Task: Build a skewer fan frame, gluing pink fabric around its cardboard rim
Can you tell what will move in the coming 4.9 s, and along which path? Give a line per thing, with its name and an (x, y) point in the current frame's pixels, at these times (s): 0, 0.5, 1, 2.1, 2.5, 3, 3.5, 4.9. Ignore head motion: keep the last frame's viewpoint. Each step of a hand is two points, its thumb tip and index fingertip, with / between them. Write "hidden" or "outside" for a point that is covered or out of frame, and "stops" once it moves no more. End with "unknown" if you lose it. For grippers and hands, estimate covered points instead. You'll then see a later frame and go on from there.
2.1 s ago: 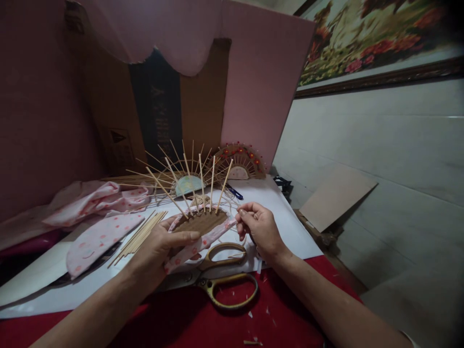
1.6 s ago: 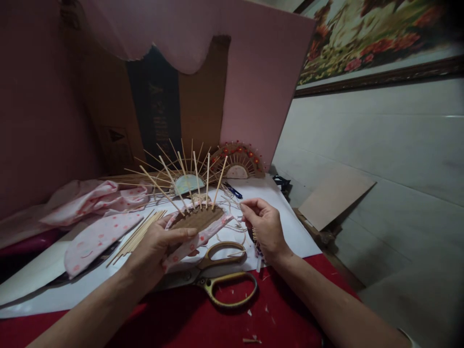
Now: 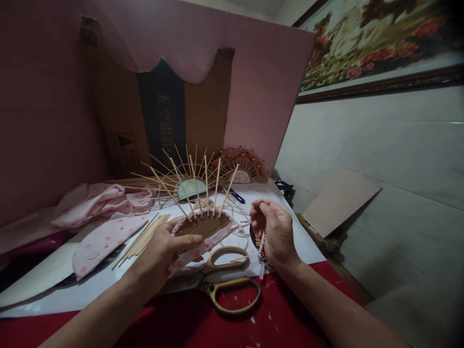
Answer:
cardboard fan frame with skewers and pink fabric rim: (203, 228) (208, 230) (215, 234) (204, 226) (175, 204) (201, 218) (200, 219) (201, 224)
left hand: (208, 236)/(208, 219) (214, 241)/(224, 226) (201, 241)/(222, 229) (209, 233)/(212, 219) (185, 211)/(178, 195) (206, 225)/(204, 213) (203, 222)/(199, 211) (171, 203)/(165, 216)
right hand: (260, 202)/(254, 204) (246, 207)/(248, 212) (250, 204)/(250, 213) (246, 205)/(241, 218) (247, 204)/(237, 218) (245, 206)/(234, 222) (243, 208)/(233, 222) (241, 213)/(232, 226)

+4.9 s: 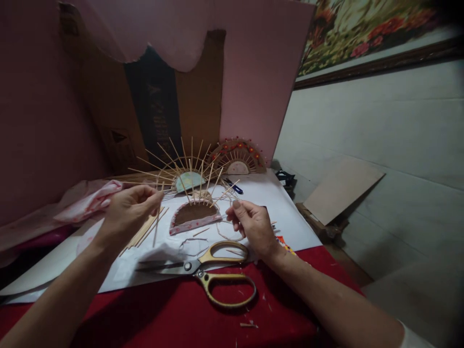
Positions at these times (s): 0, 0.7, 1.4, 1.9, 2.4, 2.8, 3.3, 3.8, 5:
cardboard fan frame with skewers and pink fabric rim: (194, 215) (200, 219) (206, 223) (208, 224) (209, 225) (209, 227) (209, 234) (206, 240) (201, 249)
single bamboo skewer: (158, 215) (244, 200) (246, 196) (247, 197) (251, 196) (251, 198) (245, 201) (240, 205) (236, 210)
right hand: (234, 202)/(226, 215) (238, 201)/(238, 201) (234, 201)/(235, 209) (233, 201)/(238, 212) (235, 200)/(238, 211) (234, 201)/(238, 212) (229, 206)/(236, 218) (225, 211)/(231, 223) (221, 217)/(227, 228)

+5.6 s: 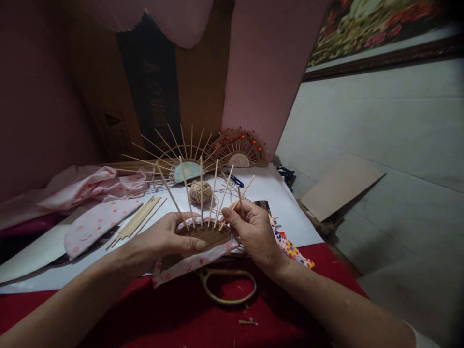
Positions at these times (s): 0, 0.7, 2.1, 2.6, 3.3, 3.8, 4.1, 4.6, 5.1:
cardboard fan frame with skewers and pink fabric rim: (201, 241) (202, 240) (202, 240) (201, 240) (201, 240) (201, 240) (202, 240) (197, 234) (191, 227)
single bamboo skewer: (241, 202) (241, 201) (241, 201) (241, 200) (240, 200) (240, 200) (240, 200) (247, 194) (253, 198)
left hand: (209, 247)/(221, 223) (208, 252)/(215, 221) (208, 253)/(216, 220) (208, 251)/(214, 216) (208, 252)/(215, 218) (207, 251)/(215, 220) (208, 251)/(216, 221) (206, 242)/(212, 217) (203, 233)/(206, 209)
right hand: (223, 208)/(229, 220) (224, 207)/(229, 220) (223, 206)/(229, 219) (223, 207)/(229, 219) (224, 207)/(229, 219) (224, 207)/(229, 220) (223, 207)/(229, 218) (241, 196)/(229, 207) (255, 189)/(239, 199)

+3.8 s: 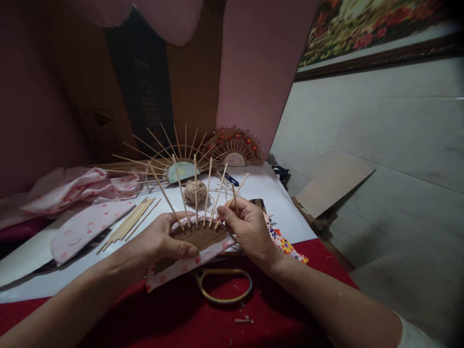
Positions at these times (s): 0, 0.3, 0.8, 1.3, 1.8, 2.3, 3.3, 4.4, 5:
cardboard fan frame with skewers and pink fabric rim: (196, 241) (196, 241) (191, 234) (185, 228) (170, 208) (174, 208) (178, 220) stops
single bamboo skewer: (234, 199) (234, 199) (240, 193) (247, 197) (232, 199) (201, 220) hidden hidden hidden
floral-patterned hot glue gun: (277, 238) (277, 238) (277, 238) (277, 238) (277, 238) (277, 238) (253, 222) (244, 211) (246, 208)
left hand: (202, 252)/(210, 220) (202, 252)/(210, 221) (200, 242)/(206, 217) (197, 233)/(200, 209) (184, 210)/(179, 206) (185, 214)/(176, 204) (190, 222)/(193, 203) (194, 223)/(197, 200) (195, 221)/(196, 200)
right hand: (218, 206)/(224, 219) (217, 207)/(223, 218) (235, 195)/(224, 206) (249, 188)/(234, 198) (224, 202)/(225, 197) (242, 195)/(245, 198) (249, 247)/(237, 228) (246, 246)/(228, 226) (254, 244)/(233, 228)

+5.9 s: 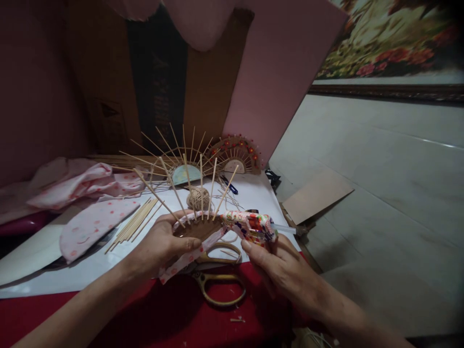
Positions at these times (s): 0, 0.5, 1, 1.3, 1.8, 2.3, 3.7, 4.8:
cardboard fan frame with skewers and pink fabric rim: (193, 235) (193, 235) (192, 234) (193, 236) (192, 235) (193, 235) (190, 231) (180, 215)
floral-patterned hot glue gun: (254, 228) (255, 228) (256, 230) (251, 229) (250, 229) (252, 231) (264, 224) (257, 222)
left hand: (208, 241)/(203, 220) (207, 241)/(203, 219) (208, 238)/(207, 218) (209, 241)/(207, 219) (209, 242)/(209, 222) (208, 240)/(207, 219) (206, 235)/(202, 216) (194, 220)/(187, 216)
right hand: (259, 258)/(236, 243) (265, 258)/(237, 243) (266, 262)/(238, 245) (258, 259)/(235, 244) (260, 262)/(235, 245) (262, 264)/(238, 245) (251, 237)/(256, 264) (262, 229)/(258, 221)

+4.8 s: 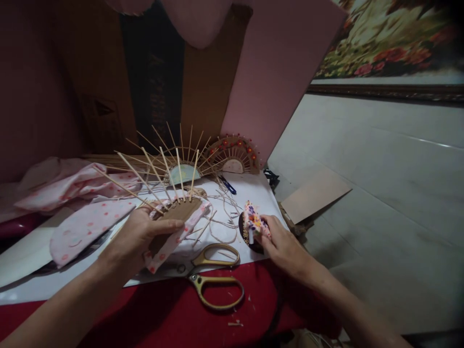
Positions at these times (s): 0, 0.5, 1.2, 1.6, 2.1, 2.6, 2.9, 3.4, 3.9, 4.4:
cardboard fan frame with skewers and pink fabric rim: (176, 217) (164, 206) (183, 227) (194, 234) (199, 237) stops
single bamboo skewer: (205, 229) (205, 229) (241, 187) (242, 197) (237, 206) stops
floral-patterned hot glue gun: (255, 222) (260, 227) (267, 235) stops
left hand: (190, 222)/(183, 217) (177, 212)/(170, 205) (197, 229)/(193, 212) (208, 237)/(202, 220) (211, 243)/(207, 226) stops
right hand: (260, 230)/(256, 222) (232, 228)/(230, 230) (232, 195)/(236, 194) (231, 204)/(232, 209) (227, 205)/(227, 214) (225, 207)/(227, 215) stops

